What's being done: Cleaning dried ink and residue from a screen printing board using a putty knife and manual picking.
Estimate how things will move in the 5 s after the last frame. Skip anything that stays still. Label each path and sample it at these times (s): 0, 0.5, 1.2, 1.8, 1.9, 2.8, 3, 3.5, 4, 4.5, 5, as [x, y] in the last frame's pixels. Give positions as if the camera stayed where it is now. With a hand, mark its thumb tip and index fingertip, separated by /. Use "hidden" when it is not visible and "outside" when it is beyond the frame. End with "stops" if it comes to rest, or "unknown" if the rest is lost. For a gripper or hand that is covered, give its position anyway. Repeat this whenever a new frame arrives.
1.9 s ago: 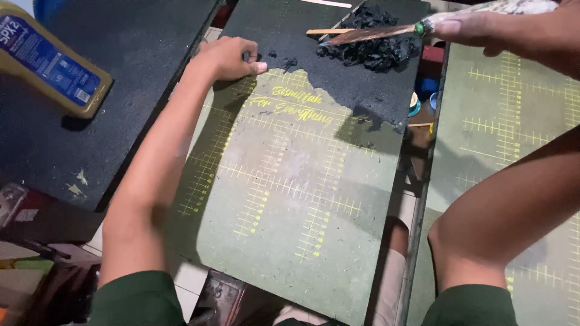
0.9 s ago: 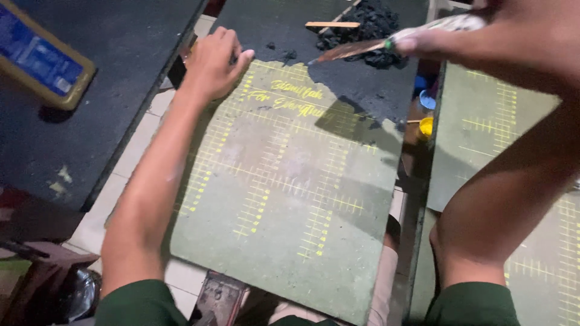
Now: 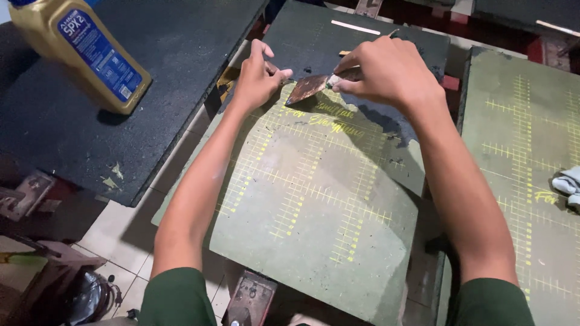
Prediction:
rusty putty knife with white handle: [324, 83] [315, 83] [308, 84] [308, 83] [308, 82] [310, 83] [310, 80] [375, 61] [381, 65] [348, 89] [363, 75]
left hand: [289, 72]/[269, 58] [289, 70]/[266, 60] [288, 66]/[267, 61] [289, 66]/[267, 58] [288, 65]/[268, 58] [289, 71]/[278, 65] [286, 71]/[277, 65] [293, 74]/[281, 69] [292, 76]/[275, 72] [285, 72]/[276, 80] [243, 51]/[248, 56]
right hand: [338, 86]/[343, 72] [327, 84]/[331, 78] [320, 87]/[337, 96] [319, 88]/[337, 96] [318, 89]/[336, 96] [320, 93]/[338, 97] [323, 88]/[327, 86] [385, 62]/[400, 45] [390, 67]/[407, 44] [359, 90]/[367, 66] [375, 79]/[383, 59]

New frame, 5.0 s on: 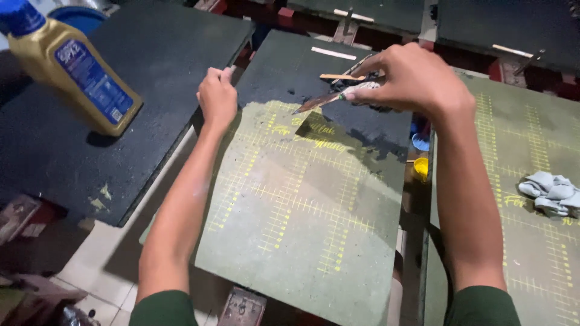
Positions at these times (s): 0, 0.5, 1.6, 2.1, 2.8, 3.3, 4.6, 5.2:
rusty putty knife with white handle: [337, 96] [338, 101] [296, 113] [294, 117] [296, 116] stops
left hand: [229, 78]/[234, 82] [245, 89]/[250, 69] [262, 92]/[245, 85] [252, 82]/[247, 87] [242, 77]/[244, 76] [260, 82]/[248, 96] [257, 78]/[248, 96] [259, 83]/[250, 84]
right hand: [347, 99]/[354, 83] [346, 104]/[355, 80] [313, 121]/[322, 124] [307, 124]/[315, 122] [306, 131]/[314, 119] [306, 129]/[314, 118] [309, 125]/[322, 119] [309, 121]/[317, 114]

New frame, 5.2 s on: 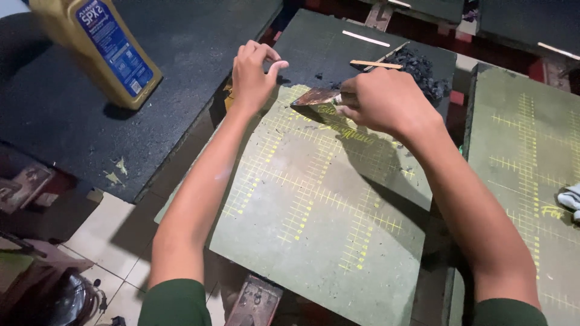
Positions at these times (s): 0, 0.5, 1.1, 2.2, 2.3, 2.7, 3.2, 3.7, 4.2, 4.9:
left hand: [286, 63]/[277, 63] [280, 72]/[288, 62] [294, 80]/[296, 75] [286, 90]/[280, 78] [287, 94]/[281, 82] [262, 61]/[267, 59] [287, 78]/[285, 65] [272, 68]/[276, 66] [302, 85]/[289, 83] [290, 84]/[290, 76]

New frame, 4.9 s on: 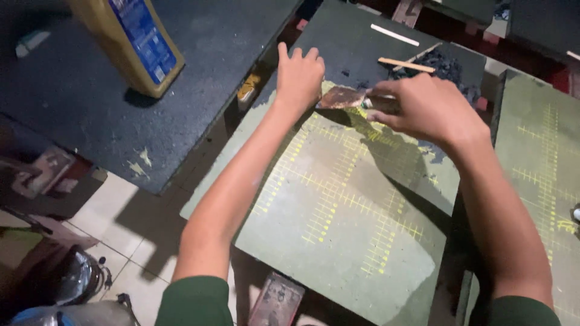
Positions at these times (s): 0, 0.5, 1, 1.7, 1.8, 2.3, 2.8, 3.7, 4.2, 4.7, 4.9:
rusty putty knife with white handle: [359, 100] [357, 99] [356, 98] [359, 98] [361, 98] [357, 98] [362, 95] [382, 101] [357, 114] [359, 114] [351, 104]
left hand: [312, 79]/[313, 71] [318, 79]/[306, 78] [295, 53]/[303, 62] [309, 76]/[320, 68] [303, 73]/[323, 58] [304, 77]/[315, 49] [308, 47]/[313, 46] [325, 74]/[325, 80] [319, 84]/[320, 80] [314, 59]/[303, 72] [320, 64]/[304, 74]
right hand: [370, 117]/[370, 98] [375, 118]/[372, 95] [370, 122]/[370, 99] [376, 115]/[377, 93] [376, 113]/[376, 94] [374, 114]/[371, 93] [380, 111]/[373, 89] [402, 116]/[394, 96] [377, 134]/[369, 111] [382, 133]/[370, 111] [367, 129]/[358, 108]

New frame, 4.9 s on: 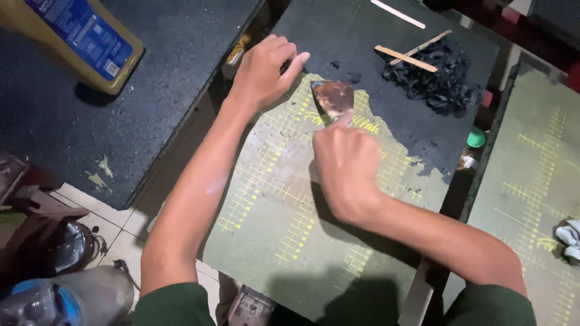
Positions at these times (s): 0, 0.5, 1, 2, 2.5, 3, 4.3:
rusty putty knife with white handle: [338, 109] [335, 108] [328, 114] [320, 117] [325, 104] [312, 135] [315, 140]
left hand: [306, 55]/[288, 65] [303, 53]/[290, 56] [305, 52]/[290, 56] [296, 40]/[281, 62] [291, 34]/[279, 46] [266, 44]/[290, 34] [304, 65]/[295, 49]
right hand: [353, 139]/[346, 113] [322, 140]/[341, 107] [309, 143]/[331, 138] [281, 156]/[295, 174] [284, 137]/[303, 156] [285, 165]/[297, 182] [292, 165]/[303, 182]

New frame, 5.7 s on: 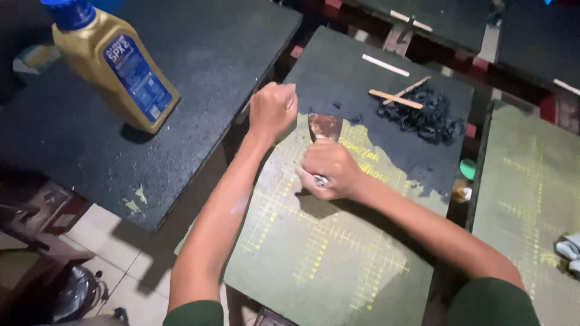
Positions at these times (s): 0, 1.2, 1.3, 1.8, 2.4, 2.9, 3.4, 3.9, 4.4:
rusty putty knife with white handle: [324, 136] [305, 157] [311, 131] [296, 157] [297, 152] [311, 135] [314, 163] [329, 144] [335, 148]
left hand: [289, 97]/[282, 112] [263, 70]/[254, 95] [262, 70]/[253, 96] [261, 74]/[245, 97] [259, 72]/[245, 94] [255, 70]/[241, 91] [256, 70]/[244, 92] [248, 62]/[247, 92] [278, 79]/[275, 74]
right hand: [297, 181]/[307, 187] [278, 186]/[287, 192] [277, 174]/[290, 179] [272, 181]/[277, 193] [268, 173]/[281, 187] [270, 157]/[284, 174] [295, 183]/[303, 198] [299, 175]/[308, 193] [304, 183]/[321, 194]

